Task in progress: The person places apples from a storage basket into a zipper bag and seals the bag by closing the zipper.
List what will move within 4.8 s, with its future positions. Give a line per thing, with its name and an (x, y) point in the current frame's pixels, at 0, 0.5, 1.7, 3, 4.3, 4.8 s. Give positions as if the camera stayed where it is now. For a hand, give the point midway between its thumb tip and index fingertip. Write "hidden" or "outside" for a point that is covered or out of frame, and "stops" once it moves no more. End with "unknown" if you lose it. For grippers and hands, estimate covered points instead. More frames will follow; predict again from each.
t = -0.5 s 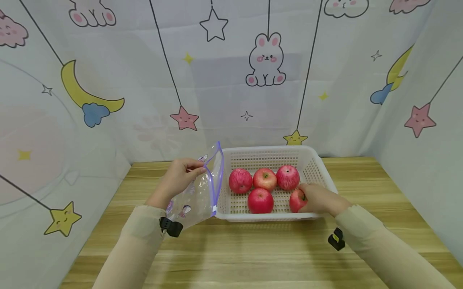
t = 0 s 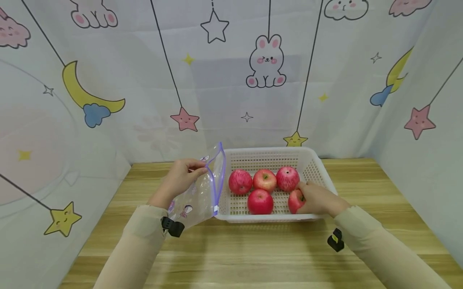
light red apple: (300, 201) (297, 198) (286, 192) (272, 187) (234, 180) (223, 175)
right hand: (290, 200) (287, 196) (278, 191) (264, 186) (228, 179) (218, 174)

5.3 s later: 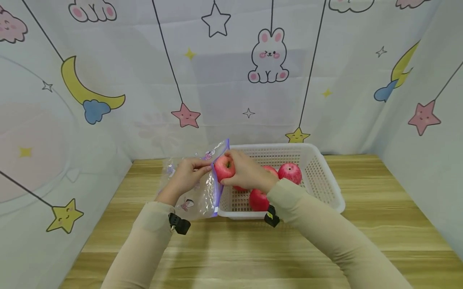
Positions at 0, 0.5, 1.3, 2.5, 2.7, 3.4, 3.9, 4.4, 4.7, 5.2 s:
light red apple: (225, 169) (221, 170) (218, 170) (215, 170) (214, 170) (214, 171) (213, 171) (212, 171) (211, 171) (208, 172)
left hand: (210, 165) (207, 163) (199, 156) stops
right hand: (219, 168) (214, 169) (212, 169) stops

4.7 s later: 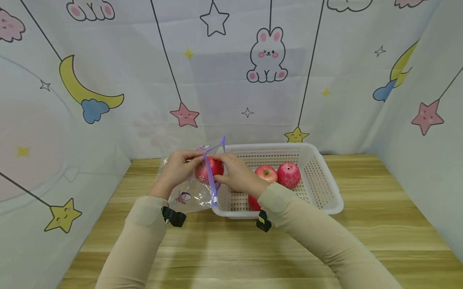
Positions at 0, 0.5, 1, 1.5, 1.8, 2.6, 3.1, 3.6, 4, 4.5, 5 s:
light red apple: (210, 170) (207, 171) (203, 174) (174, 196) (173, 197) stops
right hand: (209, 166) (208, 167) (211, 168) (214, 167) (216, 166) (222, 168) (226, 174) (232, 178) (238, 180) (242, 184) (246, 188)

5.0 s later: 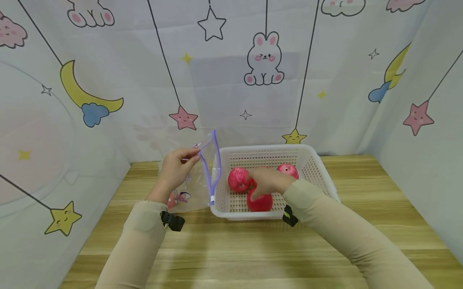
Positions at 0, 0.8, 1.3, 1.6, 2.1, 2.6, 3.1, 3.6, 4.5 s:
right hand: (245, 190) (248, 194) (247, 196) stops

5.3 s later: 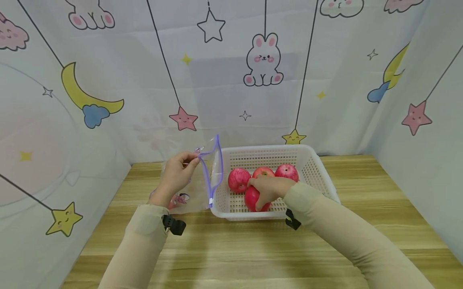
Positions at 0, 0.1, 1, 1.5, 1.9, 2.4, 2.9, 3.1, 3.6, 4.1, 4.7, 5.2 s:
deep red apple: (257, 199) (257, 199) (252, 197) (249, 194) (247, 192) (244, 189) (240, 185) (240, 185) (236, 182) (233, 180) (231, 176) (226, 174)
right hand: (248, 197) (247, 197) (244, 194) (241, 193) (239, 191) (237, 186) (233, 184) (232, 184) (231, 181) (228, 177) (225, 174) (220, 173)

